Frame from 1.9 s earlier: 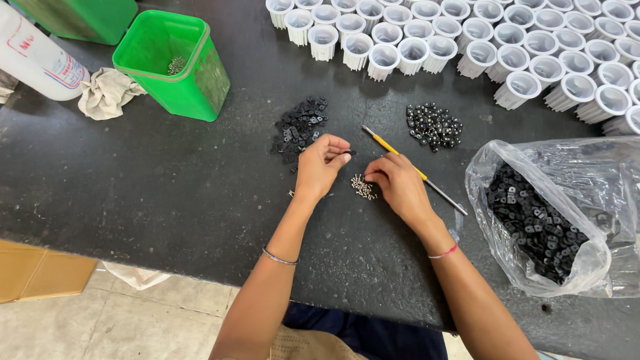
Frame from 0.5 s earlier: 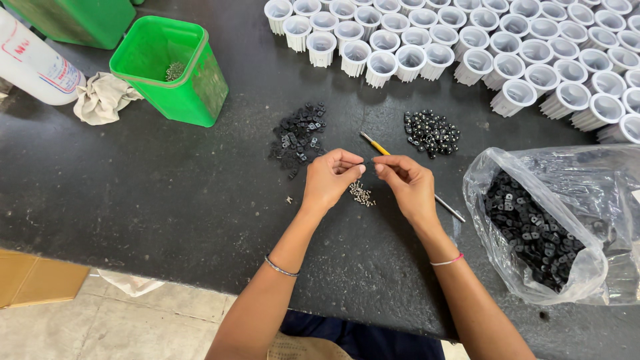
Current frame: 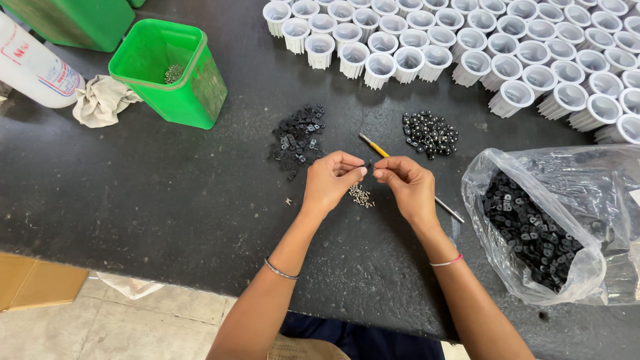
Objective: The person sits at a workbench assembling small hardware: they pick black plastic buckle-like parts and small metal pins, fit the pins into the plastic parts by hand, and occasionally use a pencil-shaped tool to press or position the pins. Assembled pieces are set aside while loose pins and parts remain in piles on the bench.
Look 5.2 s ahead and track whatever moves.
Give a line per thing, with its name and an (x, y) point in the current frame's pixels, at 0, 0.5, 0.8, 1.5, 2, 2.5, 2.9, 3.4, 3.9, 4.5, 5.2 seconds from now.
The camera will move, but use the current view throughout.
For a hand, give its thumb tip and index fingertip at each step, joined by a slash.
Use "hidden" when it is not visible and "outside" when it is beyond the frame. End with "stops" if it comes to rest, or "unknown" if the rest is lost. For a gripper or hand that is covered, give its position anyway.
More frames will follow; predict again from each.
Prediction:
small black plastic part: (367, 166) (372, 168) (374, 171) (343, 152) (358, 160) (372, 168) (376, 172) (381, 174) hidden hidden hidden
left hand: (363, 170)/(361, 164) (368, 174)/(366, 168) (368, 177)/(369, 171) (340, 154)/(338, 152) (354, 163)/(357, 156) (368, 174)/(366, 169) (371, 178)/(371, 173) (379, 182)/(379, 176) (310, 143)/(308, 138) (314, 148)/(312, 144) (316, 153)/(313, 146)
right hand: (379, 171)/(379, 166) (380, 171)/(380, 167) (379, 174)/(378, 167) (362, 192)/(362, 183) (374, 179)/(375, 175) (379, 170)/(382, 165) (383, 173)/(379, 166) (386, 173)/(385, 172) (430, 152)/(436, 141) (363, 192)/(359, 185) (377, 186)/(378, 180)

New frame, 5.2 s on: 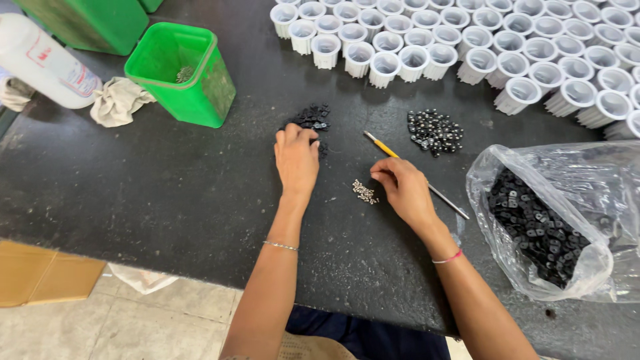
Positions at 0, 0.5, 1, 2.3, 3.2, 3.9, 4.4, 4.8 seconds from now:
small black plastic part: hidden (356, 151) (371, 154) (336, 134) (374, 153) (383, 158) (413, 132) hidden
left hand: (317, 144)/(314, 136) (353, 156)/(349, 141) (366, 161)/(367, 152) (338, 140)/(337, 134) (371, 159)/(370, 154) (380, 164)/(379, 160) (368, 155)/(366, 141) (313, 133)/(312, 126)
right hand: (376, 174)/(377, 168) (382, 164)/(385, 159) (377, 157)/(382, 151) (359, 179)/(351, 170) (380, 156)/(383, 150) (388, 159)/(386, 154) (416, 139)/(416, 134) (419, 145)/(420, 136)

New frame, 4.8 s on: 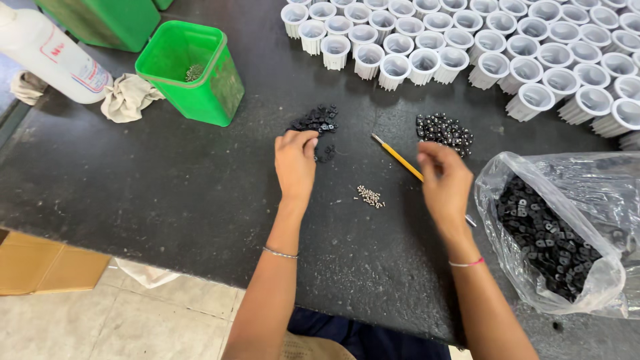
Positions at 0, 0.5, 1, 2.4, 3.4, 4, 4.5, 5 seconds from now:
small black plastic part: hidden hidden hidden (384, 169) (380, 163) (382, 167) (386, 173) (370, 154)
tiny metal pin: hidden hidden hidden (385, 169) (382, 166) (385, 171) (386, 175) (372, 156)
left hand: (315, 140)/(314, 132) (334, 155)/(330, 149) (352, 155)/(350, 145) (378, 174)/(379, 169) (376, 169)/(376, 163) (377, 172)/(376, 167) (382, 179)/(383, 174) (365, 161)/(366, 152)
right hand: (422, 155)/(423, 146) (387, 182)/(384, 174) (378, 199)/(377, 188) (392, 169)/(389, 163) (387, 166)/(388, 160) (386, 172)/(387, 160) (390, 177)/(388, 171) (383, 177)/(382, 169)

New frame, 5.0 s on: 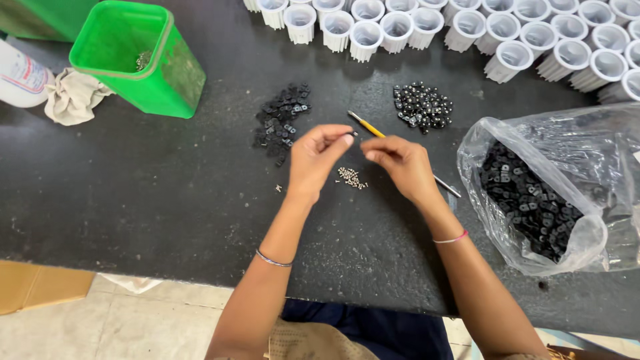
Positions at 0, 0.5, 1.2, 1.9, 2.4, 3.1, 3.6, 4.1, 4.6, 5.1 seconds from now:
small black plastic part: (353, 133) (326, 125) (362, 142) (365, 144) (369, 152) hidden hidden hidden hidden hidden
left hand: (348, 141)/(348, 131) (327, 130)/(327, 125) (358, 149)/(358, 144) (361, 151)/(361, 146) (365, 155)/(365, 151) (257, 116)/(260, 108) (305, 124)/(292, 103) (334, 115)/(318, 89) (342, 108)/(339, 107) (325, 131)/(325, 132)
right hand: (370, 155)/(367, 147) (357, 174)/(354, 168) (375, 143)/(374, 137) (369, 146)/(371, 139) (375, 150)/(372, 145) (428, 116)/(440, 94) (402, 140)/(400, 124) (402, 154)/(400, 144) (411, 169)/(408, 156) (411, 176)/(407, 166)

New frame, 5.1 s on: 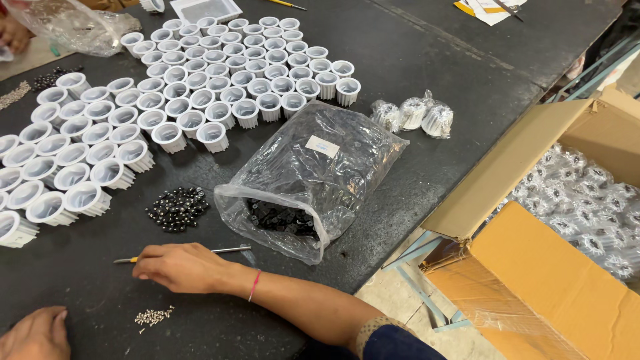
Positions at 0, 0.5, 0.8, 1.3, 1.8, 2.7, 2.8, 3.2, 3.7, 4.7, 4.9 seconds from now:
small black plastic part: hidden hidden hidden hidden hidden (50, 301) (57, 299) (74, 294) (72, 291) (78, 284) (73, 284)
left hand: (64, 302)/(64, 304) (25, 319)/(26, 316) outside outside outside (36, 305)/(52, 288) (45, 302)/(56, 285) (66, 303)/(53, 288) (66, 299)/(72, 289) (82, 289)/(80, 284) (74, 291)/(73, 283)
right hand: (148, 280)/(139, 276) (140, 292)/(129, 288) outside/(99, 324) (81, 355)/(77, 347) (62, 352)/(55, 348) (92, 289)/(84, 287) (87, 298)/(76, 295) (84, 307)/(80, 302) (86, 281)/(86, 278) (78, 281)/(79, 274) (79, 277)/(70, 274)

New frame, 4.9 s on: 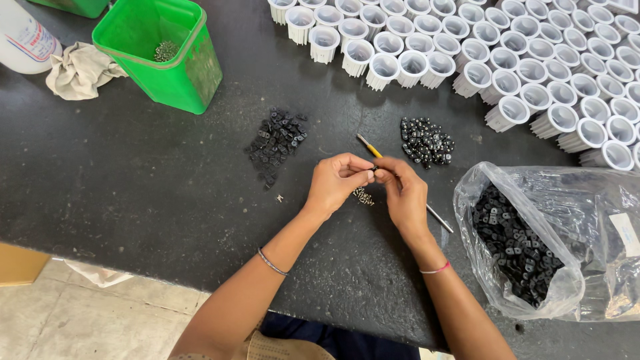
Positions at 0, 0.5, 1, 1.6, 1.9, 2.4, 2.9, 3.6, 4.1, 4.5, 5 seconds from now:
small black plastic part: (373, 170) (379, 175) (346, 149) (367, 167) (372, 172) (377, 177) (383, 182) hidden hidden hidden hidden
small black plastic part: hidden hidden hidden hidden hidden hidden hidden hidden (328, 144) (357, 169) (373, 177)
left hand: (367, 174)/(369, 167) (375, 180)/(376, 175) (345, 153)/(343, 149) (361, 173)/(363, 165) (367, 177)/(367, 171) (373, 183)/(372, 177) (378, 187)/(378, 181) (291, 141)/(294, 131) (327, 147)/(331, 140) (354, 171)/(356, 165) (367, 180)/(367, 176)
right hand: (383, 171)/(381, 163) (386, 173)/(384, 174) (364, 188)/(361, 180) (378, 179)/(381, 174) (378, 177)/(383, 172) (383, 175)/(381, 172) (388, 179)/(388, 178) (398, 174)/(398, 166) (372, 189)/(365, 178) (372, 186)/(372, 181) (383, 177)/(384, 176)

